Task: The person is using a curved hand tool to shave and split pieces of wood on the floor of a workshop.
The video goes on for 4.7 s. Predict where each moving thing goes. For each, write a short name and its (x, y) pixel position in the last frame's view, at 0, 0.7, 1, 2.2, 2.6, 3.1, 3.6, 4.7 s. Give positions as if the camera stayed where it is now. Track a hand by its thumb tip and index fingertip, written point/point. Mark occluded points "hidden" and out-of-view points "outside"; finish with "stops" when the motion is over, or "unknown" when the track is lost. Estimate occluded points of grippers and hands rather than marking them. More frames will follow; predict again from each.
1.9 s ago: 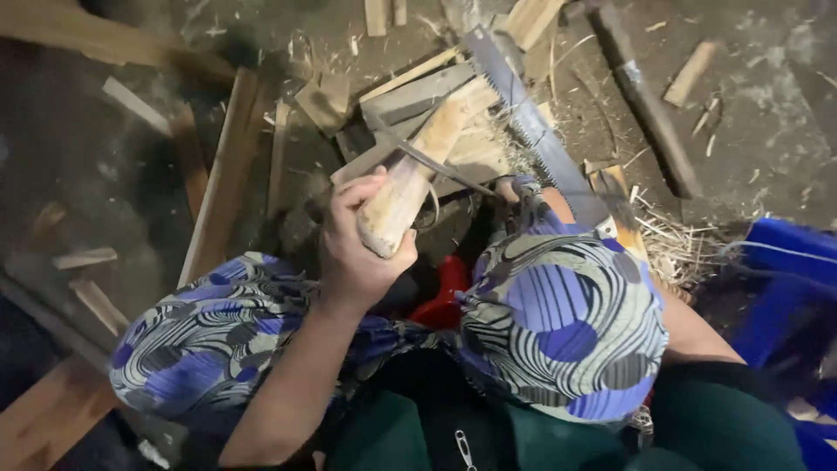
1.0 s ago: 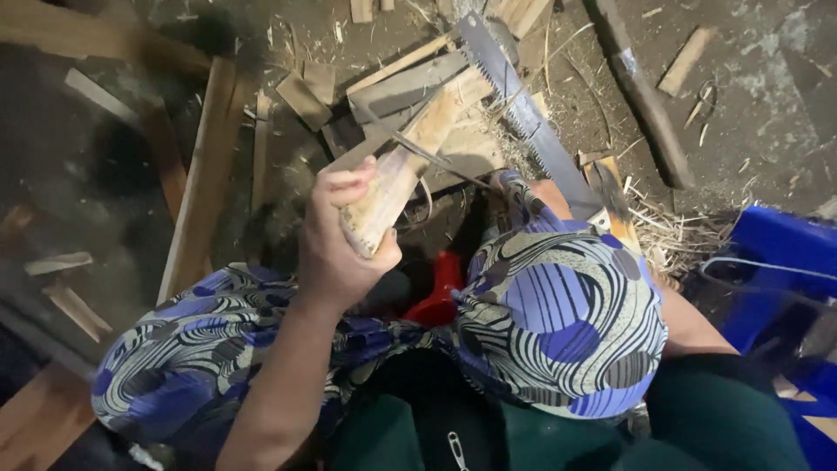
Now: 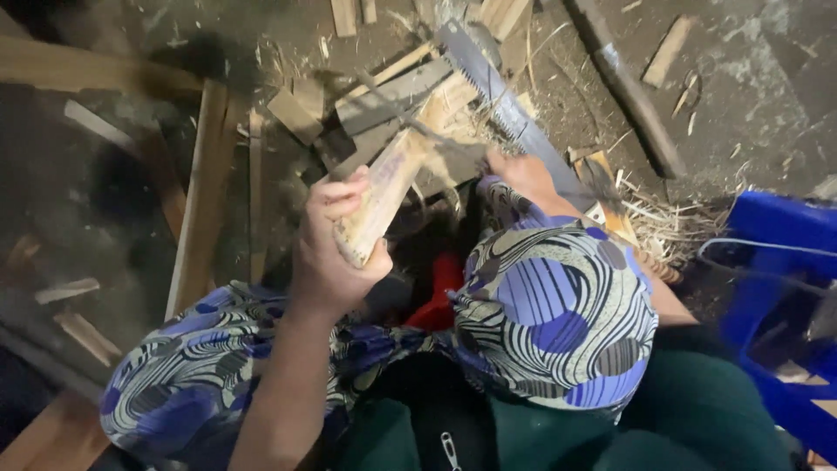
pale wooden plank: (388, 183) (374, 187) (407, 225) (430, 170) (444, 190) (436, 166) (411, 222) (256, 200)
curved sickle knife: (438, 137) (444, 122) (435, 142) (470, 131) (514, 82) (464, 141) (571, 88) outside
wooden-handled hammer: (620, 76) (620, 76) (620, 76) (620, 76) (620, 76) (620, 76) (620, 76) (590, 35)
left hand: (381, 240)/(357, 206) (350, 239)/(340, 187) (332, 217)/(405, 216) (436, 220)/(439, 207) (456, 225)/(457, 201) (436, 224)/(445, 208) (389, 291)/(405, 253) (269, 272)/(283, 257)
right hand: (488, 164)/(503, 166) (493, 153)/(498, 149) (487, 163)/(488, 159) (520, 162)/(529, 179) (540, 142)/(551, 144) (512, 184)/(513, 167) (576, 129)/(593, 131) (584, 42)/outside

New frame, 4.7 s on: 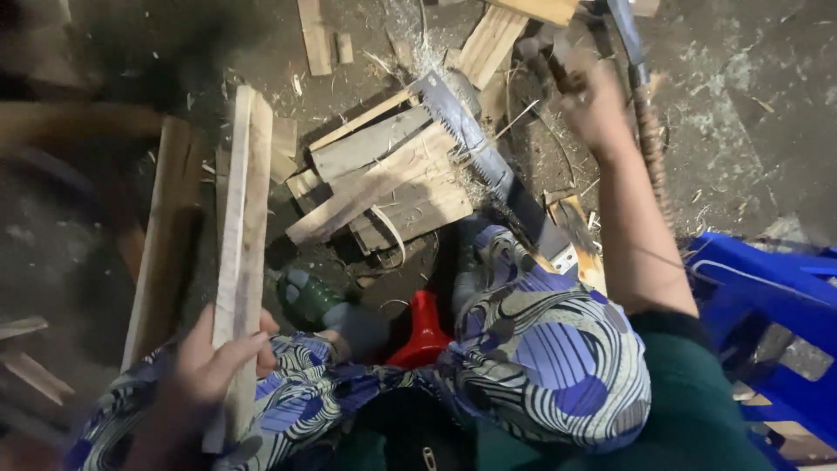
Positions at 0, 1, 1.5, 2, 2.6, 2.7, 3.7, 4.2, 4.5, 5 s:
pale wooden plank: (241, 262) (237, 291) (237, 283) (235, 275) (187, 309) (196, 303) (224, 284) (256, 293) (274, 287) (267, 285)
hand saw: (494, 170) (489, 166) (603, 104) (646, 35) (634, 74) stops
stack of wooden boards: (382, 177) (382, 177) (382, 177) (382, 177) (381, 184) (342, 197) (332, 195) stops
small grey wood scrap: hidden hidden hidden (441, 112) (441, 112) (441, 112) (441, 112) (546, 109) hidden hidden
left hand: (256, 340)/(270, 321) (271, 355)/(273, 349) (274, 347)/(274, 344) (262, 351)/(266, 329) (240, 362)/(247, 346) (248, 367)/(255, 346) (267, 382)/(270, 338) (297, 380)/(299, 360) (310, 352)/(309, 337) (316, 381)/(319, 357)
right hand: (569, 101)/(565, 48) (558, 249)/(566, 236) (621, 193)/(637, 185) (650, 101)/(663, 87) (442, 216)/(454, 165) (416, 225)/(414, 177) (593, 112)/(592, 115) (559, 97)/(584, 95) outside outside

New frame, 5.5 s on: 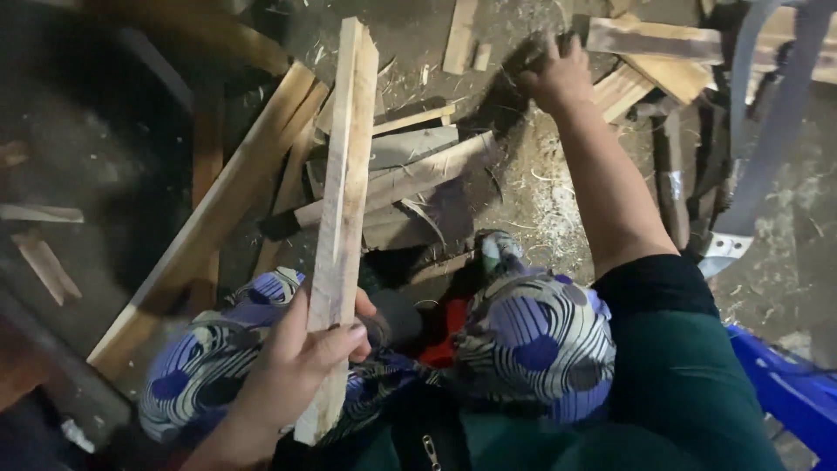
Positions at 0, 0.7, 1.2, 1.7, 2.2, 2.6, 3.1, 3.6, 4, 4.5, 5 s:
pale wooden plank: (340, 222) (348, 207) (328, 209) (339, 212) (351, 221) (346, 212) (335, 211) (335, 191) (341, 182) (341, 187) (359, 205)
left hand: (353, 335)/(361, 290) (356, 327)/(366, 279) (340, 319)/(349, 278) (346, 324)/(358, 281) (349, 328)/(365, 300) (341, 326)/(358, 291) (332, 305)/(344, 284) (325, 302)/(340, 273) (320, 289)/(337, 263) (327, 276)/(339, 254) (371, 291)/(366, 271)
right hand: (523, 80)/(549, 34) (568, 248)/(544, 230) (512, 202)/(502, 188) (482, 189)/(469, 169) (494, 207)/(492, 170) (591, 342)/(579, 315) (621, 162)/(629, 124) (589, 280)/(590, 250) (574, 304)/(581, 286) (595, 323)/(590, 307) (592, 284)/(591, 285)

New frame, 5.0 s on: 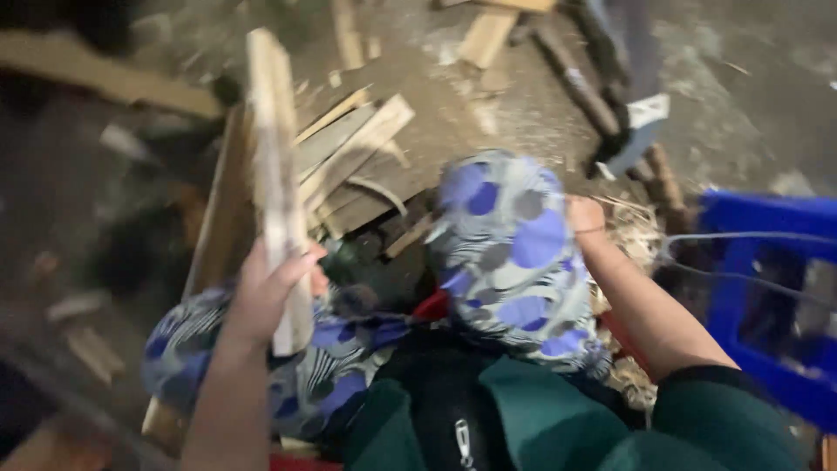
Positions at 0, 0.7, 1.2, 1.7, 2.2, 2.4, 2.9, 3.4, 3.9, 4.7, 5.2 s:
pale wooden plank: (280, 190) (252, 197) (262, 196) (306, 209) (338, 183) (336, 201) (322, 202) (356, 184) (375, 171) (361, 154) (356, 81)
curved sickle knife: (612, 52) (612, 52) (612, 52) (612, 52) (612, 52) (612, 52) (612, 52) (612, 52) (612, 52) (621, 43) (413, 78)
hand saw: (641, 59) (641, 59) (641, 59) (641, 59) (641, 59) (641, 59) (641, 59) (674, 36) (683, 51) (622, 43) (622, 43)
stack of wooden boards: (351, 160) (341, 166) (356, 139) (430, 105) stops
left hand: (315, 256)/(313, 248) (293, 257)/(298, 252) (298, 261)/(302, 258) (322, 272)/(334, 264) (324, 274)/(331, 222) (331, 273)/(336, 210) (311, 255)/(327, 208) (342, 235)/(356, 191) (364, 222)/(371, 177) (352, 213)/(350, 162) (364, 137)/(355, 107)
right hand: (548, 209)/(549, 210) (402, 183)/(406, 177) (427, 151)/(431, 146) (493, 114)/(497, 119) (524, 147)/(532, 135) (537, 160)/(548, 147) (602, 154)/(608, 156) (664, 149)/(675, 151) (656, 158)/(673, 160) (590, 193)/(608, 174) (570, 231)/(578, 210)

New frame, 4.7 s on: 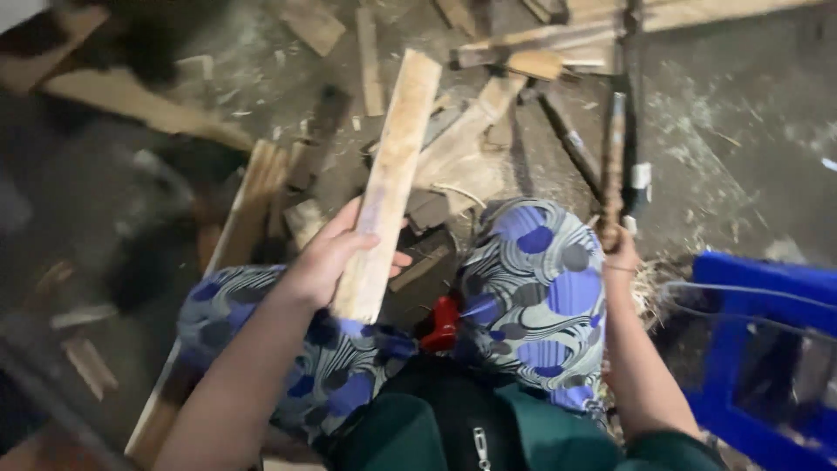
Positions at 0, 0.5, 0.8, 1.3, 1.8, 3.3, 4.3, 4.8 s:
pale wooden plank: (388, 186) (389, 124) (422, 115) (422, 128) (398, 216) (407, 218) (435, 181) (416, 236)
curved sickle knife: (617, 111) (432, 128) (428, 142) (435, 142) (444, 148) (570, 85) (436, 144) (424, 157)
left hand: (377, 236)/(376, 193) (392, 172)/(384, 146) (409, 182)/(401, 152) (416, 190)/(413, 156) (390, 297)/(386, 240) (397, 296)/(393, 219) (419, 259)/(433, 198) (405, 320)/(418, 238)
right hand: (591, 242)/(607, 225) (573, 275)/(580, 256) (559, 247)/(559, 227) (467, 183)/(472, 186) (471, 191)/(479, 191) (566, 174)/(563, 106) (467, 190)/(478, 190) (460, 204)/(474, 204)

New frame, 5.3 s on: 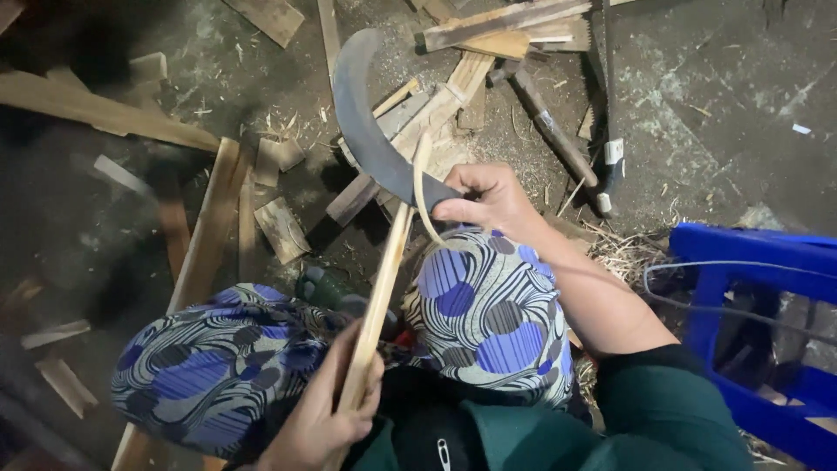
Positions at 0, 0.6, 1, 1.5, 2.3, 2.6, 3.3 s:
pale wooden plank: (377, 307) (346, 312) (385, 148) (374, 234) (376, 246) (379, 252) (368, 273)
curved sickle knife: (382, 160) (457, 121) (408, 129) (405, 142) (387, 157) (385, 159) (378, 154)
left hand: (359, 425)/(375, 320) (314, 397)/(368, 332) (379, 242)/(365, 165) (369, 336)/(348, 254) (365, 353)/(346, 284) (372, 345)/(349, 277) (366, 359)/(334, 294)
right hand: (438, 213)/(450, 213) (482, 186)/(481, 84) (436, 185)/(450, 181) (433, 192)/(453, 187) (428, 205)/(436, 113) (427, 209)/(436, 114) (426, 205)/(422, 128)

